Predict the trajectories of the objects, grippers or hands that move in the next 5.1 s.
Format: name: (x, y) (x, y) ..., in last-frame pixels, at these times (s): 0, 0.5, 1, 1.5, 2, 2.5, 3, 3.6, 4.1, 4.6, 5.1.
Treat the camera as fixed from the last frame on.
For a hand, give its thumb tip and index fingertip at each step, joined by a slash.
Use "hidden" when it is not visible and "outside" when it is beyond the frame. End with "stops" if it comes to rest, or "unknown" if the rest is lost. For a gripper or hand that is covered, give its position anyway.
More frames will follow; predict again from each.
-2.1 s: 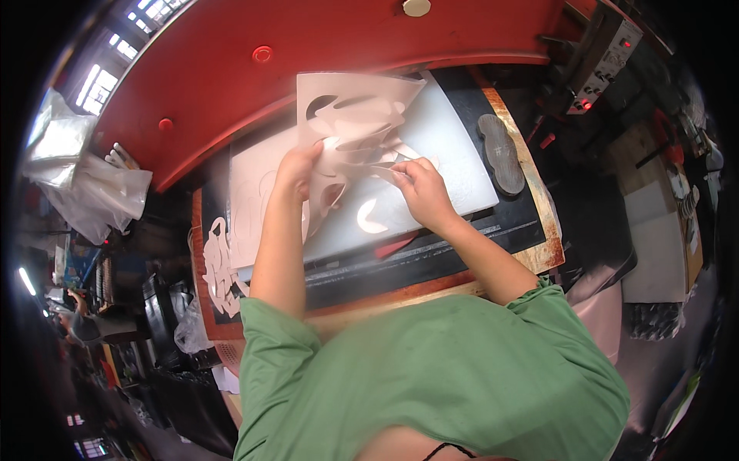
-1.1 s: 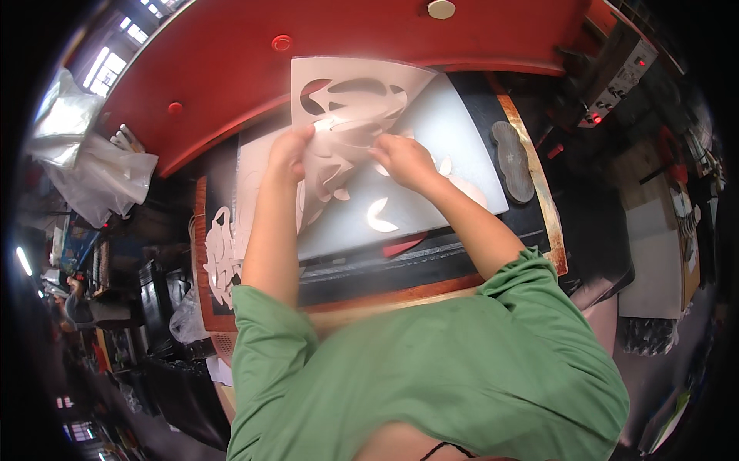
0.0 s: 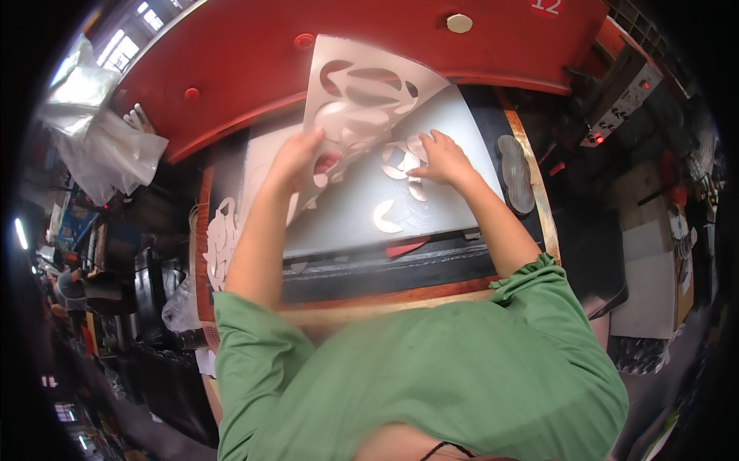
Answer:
pink die-cut sheet: (346, 127) (348, 118) (338, 119) (336, 120) (341, 123) (339, 113) (334, 114) (346, 119) (330, 101) (326, 96) (338, 104)
left hand: (320, 128)/(331, 142) (314, 113)/(325, 123) (307, 113)/(328, 123) (299, 120)/(324, 126) (295, 112)/(316, 118) (293, 97)/(311, 99) (297, 94)/(314, 98) (304, 152)/(306, 152) (277, 117)/(285, 124) (275, 113)/(283, 120) (285, 122)/(293, 130)
right hand: (414, 172)/(420, 137) (350, 214)/(359, 177) (348, 170)/(354, 152) (357, 153)/(360, 150) (354, 193)/(369, 198) (366, 156)/(371, 155) (360, 184)/(372, 178) (325, 147)/(327, 142) (329, 167)/(336, 146) (313, 179)/(316, 171) (281, 152)/(285, 139)

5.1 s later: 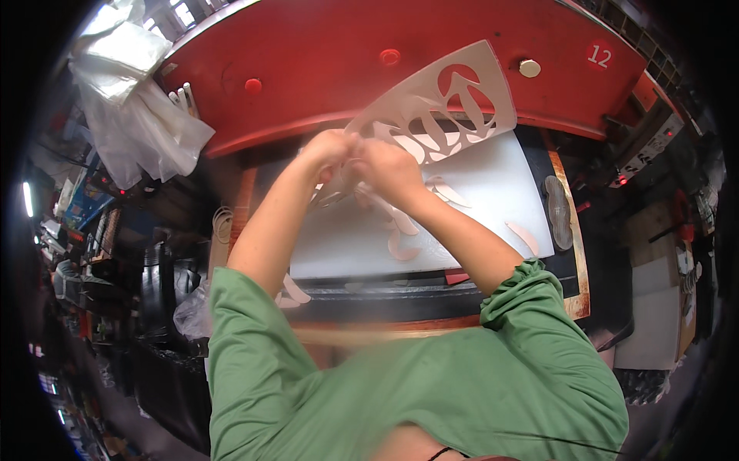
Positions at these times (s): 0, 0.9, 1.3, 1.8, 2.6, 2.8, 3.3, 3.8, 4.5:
pink die-cut sheet: (416, 127) (423, 132) (415, 129) (422, 146) (412, 114) (419, 115) (425, 134) (415, 162) (419, 169)
leaf-shaped pink cut-out: (524, 237) (517, 229) (517, 220) (493, 200) hidden hidden hidden hidden hidden
left hand: (355, 135)/(361, 144) (349, 117)/(355, 125) (344, 112)/(351, 115) (369, 130)/(375, 125) (361, 95)/(369, 102) (371, 99)/(379, 105) (376, 119)/(380, 122) (353, 138)/(351, 136) (342, 163)/(339, 161)
right hand: (355, 165)/(361, 153) (519, 239)/(524, 227) (516, 228)/(521, 214) (495, 189)/(484, 189) (330, 229)/(334, 205) (298, 246)/(291, 225) (358, 220)/(357, 206) (366, 209)/(359, 201) (382, 168)/(389, 164)

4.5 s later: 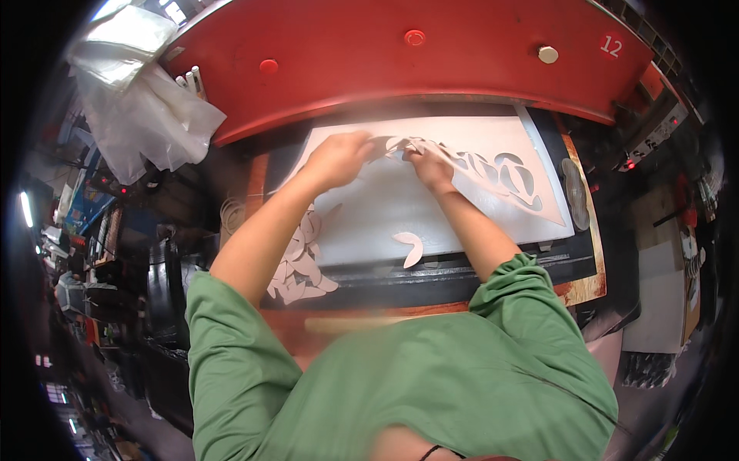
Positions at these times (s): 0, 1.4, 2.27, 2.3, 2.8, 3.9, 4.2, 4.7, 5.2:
pink die-cut sheet: (445, 150) (435, 124) (418, 136) (417, 134) (420, 138) (410, 131) (413, 120) (433, 163) (437, 154)
left hand: (369, 143)/(365, 142) (353, 108)/(364, 124) (354, 115)/(361, 125) (353, 116)/(359, 126) (355, 123)/(351, 126) (341, 111)/(341, 117) (333, 107)/(339, 111) (403, 169)/(405, 153) (339, 167)/(307, 149)
right hand: (405, 150)/(410, 146) (363, 196)/(362, 197) (320, 250)/(324, 213) (318, 243)/(325, 209) (354, 178)/(361, 176) (369, 169)/(373, 186) (374, 201)/(384, 206) (341, 150)/(345, 133) (343, 117)/(339, 119)

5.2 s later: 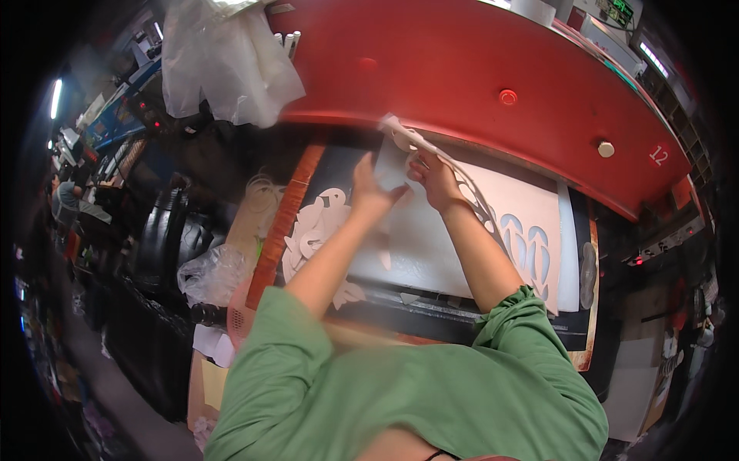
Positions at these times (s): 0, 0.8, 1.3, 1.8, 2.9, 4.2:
pink die-cut sheet: (491, 207) (494, 195) (463, 197) (475, 222) (476, 209) (465, 222)
left hand: (398, 187)/(373, 159) (423, 167)/(410, 159) (380, 214)/(357, 186) (404, 214)/(385, 172) (371, 223)/(359, 205) (428, 186)/(409, 181)
right hand: (421, 143)/(413, 143) (422, 156)/(418, 157) (441, 141)/(451, 135) (430, 174)/(434, 167) (463, 131)/(464, 124) (419, 159)/(417, 155)

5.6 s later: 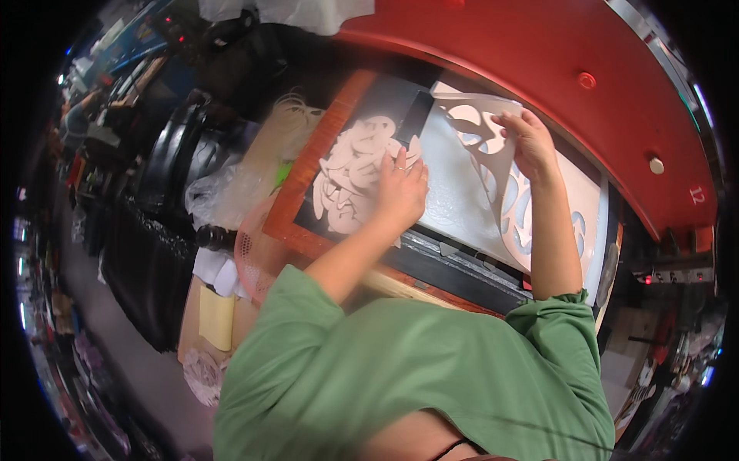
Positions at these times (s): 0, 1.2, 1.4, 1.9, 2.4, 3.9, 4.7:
pile of pink cut-out pieces: (358, 173) (364, 176) (362, 175) (361, 182) (362, 187) (349, 198) (336, 206)
pink plastic basket: (263, 256) (263, 256) (263, 256) (263, 256) hidden (286, 256) (289, 219)
left hand: (423, 187)/(423, 174) (346, 187)/(336, 172) (342, 189)/(328, 175) (376, 164)/(371, 134) (387, 157)/(378, 135) (265, 297)/(265, 305) (299, 269)/(289, 256)
right hand: (503, 111)/(500, 108) (446, 153)/(457, 143) (445, 154)/(457, 144) (383, 195)/(379, 187) (391, 197)/(382, 186) (399, 203)/(383, 187) (346, 223)/(331, 168)

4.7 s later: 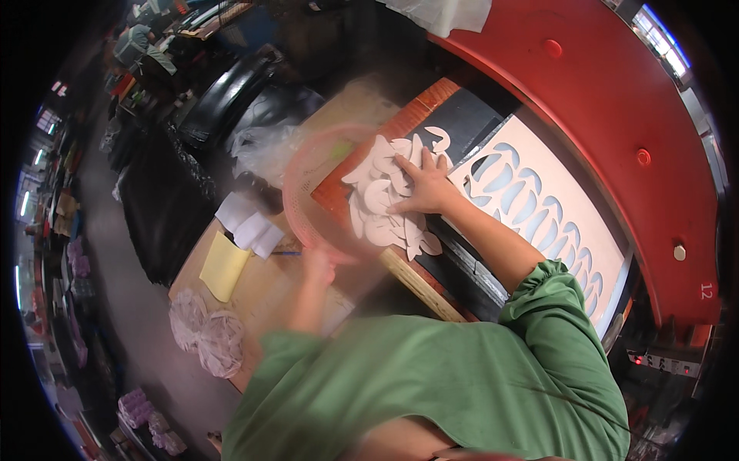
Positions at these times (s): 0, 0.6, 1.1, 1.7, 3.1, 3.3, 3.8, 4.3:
pink die-cut sheet: (543, 213) (543, 213) (543, 213) (543, 213) (543, 213) (543, 213) (548, 236) (532, 287)
pile of pink cut-out pieces: (390, 196) (348, 199) (343, 205) (326, 239) (295, 255) stops
pink plastic basket: (337, 194) (347, 207) (341, 211) (335, 239) (296, 266) stops
left hand: (327, 245)/(320, 229) (344, 259)/(340, 245) (341, 265)/(345, 255) (334, 278)/(338, 269) (309, 273)/(305, 259) (295, 272)/(282, 256) (442, 189)/(452, 186) (397, 276)/(415, 258)
right hand: (394, 214)/(395, 159) (341, 229)/(335, 176) (361, 192)/(379, 158) (332, 205)/(336, 166) (458, 251)/(467, 232) (534, 305)/(551, 298) (563, 335)/(563, 333) (537, 397)/(553, 386)

